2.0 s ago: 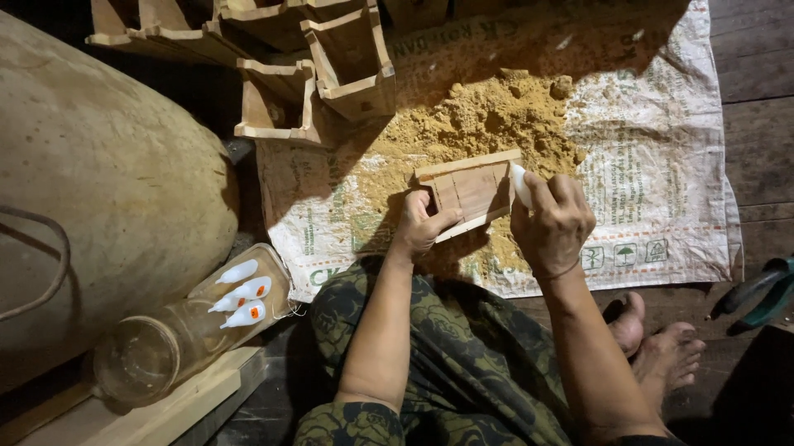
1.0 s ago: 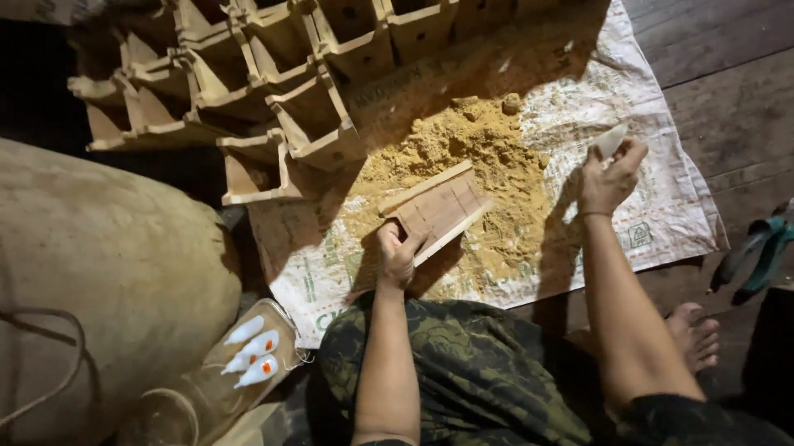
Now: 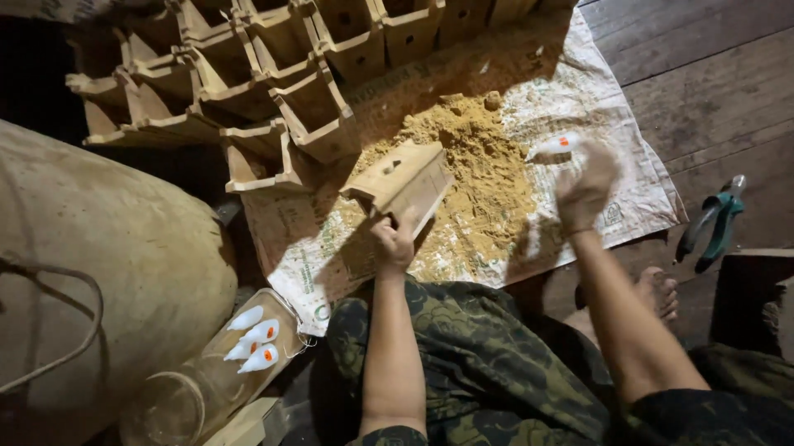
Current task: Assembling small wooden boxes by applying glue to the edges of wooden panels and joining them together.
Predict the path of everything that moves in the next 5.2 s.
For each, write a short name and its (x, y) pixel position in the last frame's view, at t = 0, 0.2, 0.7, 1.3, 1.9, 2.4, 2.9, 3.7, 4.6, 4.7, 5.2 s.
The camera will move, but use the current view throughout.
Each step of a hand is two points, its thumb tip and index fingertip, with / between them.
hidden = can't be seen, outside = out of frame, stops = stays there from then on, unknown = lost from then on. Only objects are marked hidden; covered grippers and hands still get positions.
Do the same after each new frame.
wooden box: (402, 186) (396, 184) (409, 181) (415, 181) (430, 178) (433, 176) (435, 175) (429, 175) stops
left hand: (418, 213)/(409, 222) (401, 210)/(394, 217) (394, 203)/(390, 213) (387, 202)/(390, 205) (399, 193)/(397, 206) (411, 192)/(397, 212) (414, 193)/(402, 214) (419, 193)/(398, 208) (406, 197)/(403, 202) (404, 196)/(402, 204) (411, 187)/(394, 203)
right hand: (568, 168)/(580, 140) (481, 202)/(485, 182) (480, 188)/(482, 180) (502, 161)/(506, 146) (486, 177)/(487, 173) (483, 179)/(488, 170) (481, 187)/(487, 174) (465, 191)/(488, 155) (463, 195)/(476, 172) (454, 203)/(464, 180) (453, 206)/(461, 178)

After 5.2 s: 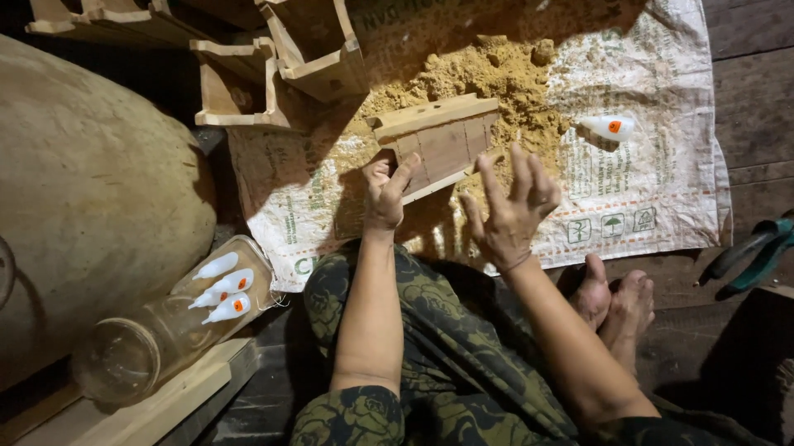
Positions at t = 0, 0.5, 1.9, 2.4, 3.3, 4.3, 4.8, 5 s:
wooden box: (438, 144) (436, 145) (442, 138) (445, 140) (438, 138) (449, 139) stops
left hand: (415, 158)/(394, 169) (408, 161)/(399, 179) (412, 151)/(420, 170) (414, 154)/(419, 170) (400, 156)/(410, 158) (386, 153)/(412, 143) (385, 155)/(409, 150) (388, 152)/(409, 154)
right hand: (460, 193)/(478, 159) (453, 201)/(454, 177) (439, 188)/(446, 165) (441, 198)/(446, 177) (502, 173)/(516, 167) (412, 206)/(416, 186) (431, 202)/(433, 173) (423, 210)/(419, 191)

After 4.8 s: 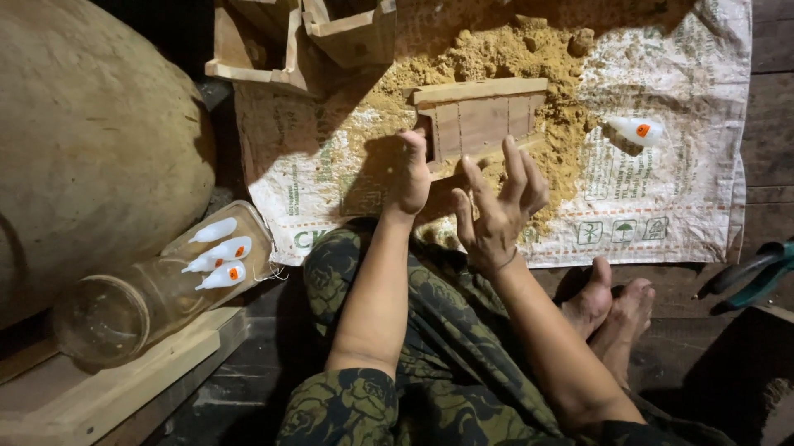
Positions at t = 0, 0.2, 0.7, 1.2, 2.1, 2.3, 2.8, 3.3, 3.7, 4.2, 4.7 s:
wooden box: (480, 124) (478, 125) (479, 126) (482, 133) (479, 127) (480, 126) (474, 121) (485, 128) (492, 132) stops
left hand: (405, 134)/(429, 132) (410, 131)/(430, 136) (408, 157)/(411, 131) (402, 157)/(416, 130) (412, 153)/(413, 126) (440, 160)/(415, 130) (405, 131)/(428, 127) (401, 124)/(431, 156) (427, 136)/(431, 140) (404, 148)/(451, 134) (404, 150)/(444, 137)
right hand: (456, 190)/(461, 159) (446, 197)/(444, 177) (565, 152)/(570, 142) (552, 159)/(561, 141) (460, 194)/(463, 174) (445, 201)/(443, 179) (542, 178)/(548, 173) (553, 159)/(557, 168) (460, 172)/(463, 176) (459, 167)/(468, 164) (463, 163)/(466, 158)

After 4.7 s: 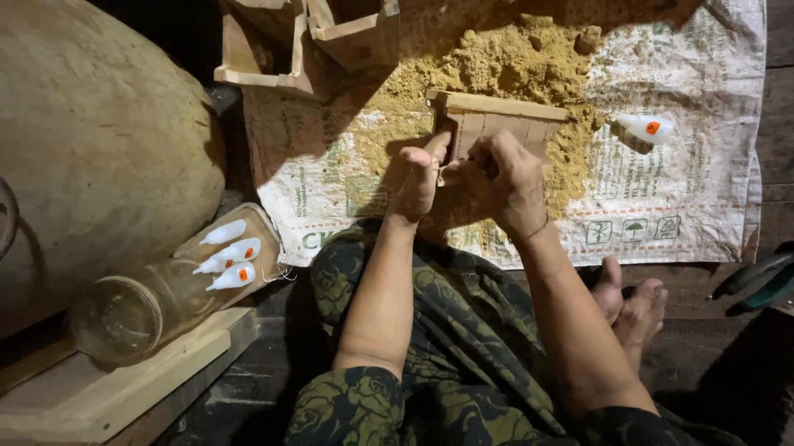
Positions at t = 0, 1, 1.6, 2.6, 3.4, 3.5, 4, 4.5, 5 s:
left hand: (408, 149)/(449, 136) (407, 146)/(449, 134) (411, 137)/(428, 115) (452, 153)/(458, 162) (448, 150)/(448, 151) (437, 153)/(437, 140) (423, 156)/(435, 136) (424, 152)/(432, 131) (426, 146)/(435, 129)
right hand: (467, 162)/(470, 156) (458, 170)/(472, 152) (551, 183)/(552, 177) (546, 164)/(560, 154) (549, 167)/(569, 149) (552, 167)/(576, 146) (494, 184)/(503, 154) (483, 191)/(486, 172) (472, 193)/(476, 172)

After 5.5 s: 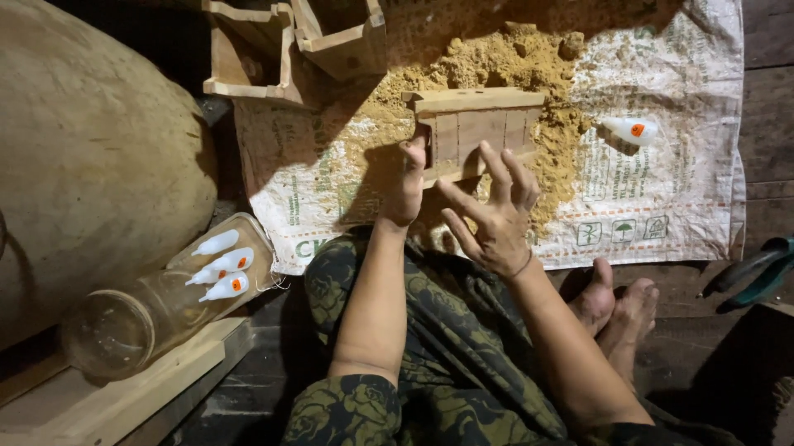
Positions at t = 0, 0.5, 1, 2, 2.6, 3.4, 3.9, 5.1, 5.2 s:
wooden box: (479, 133) (488, 137) (464, 126) (501, 139) (499, 144) (498, 144) (490, 137) (473, 136) (467, 134)
left hand: (416, 145)/(430, 144) (415, 145)/(457, 130) (410, 143)/(421, 117) (424, 155)/(457, 136) (415, 164)/(438, 132) (421, 161)/(418, 130) (424, 147)/(392, 141) (409, 167)/(409, 146) (405, 161)/(405, 140)
right hand: (443, 209)/(440, 184) (433, 155)/(467, 115) (532, 184)/(538, 180) (460, 183)/(483, 167) (471, 168)/(485, 163) (478, 161)/(481, 160) (587, 138)/(594, 141) (482, 193)/(497, 160) (471, 199)/(478, 175)

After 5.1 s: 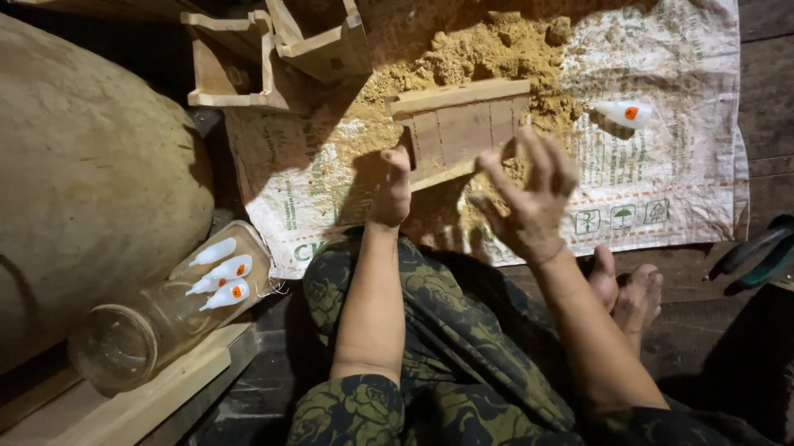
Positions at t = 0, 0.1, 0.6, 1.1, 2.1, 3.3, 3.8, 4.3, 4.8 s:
wooden box: (462, 130) (455, 128) (463, 130) (462, 130) (485, 140) (488, 143) (478, 143) (473, 132) (468, 131)
white glue bottle with orange label: (624, 114) (624, 114) (624, 114) (624, 114) (624, 114) (624, 114) (618, 111) (601, 145) (462, 216)
left hand: (399, 165)/(397, 144) (396, 159)/(393, 138) (403, 159)/(402, 136) (395, 156)/(398, 138) (407, 160)/(421, 139) (411, 164)/(432, 157) (417, 170)/(411, 159) (386, 150)/(381, 162) (396, 152)/(402, 152)
right hand: (468, 188)/(482, 153) (458, 194)/(463, 170) (453, 197)/(446, 175) (532, 181)/(532, 176) (465, 169)/(470, 171) (463, 157)/(468, 152) (617, 118)/(635, 93) (580, 137)/(599, 133) (450, 209)/(459, 198)

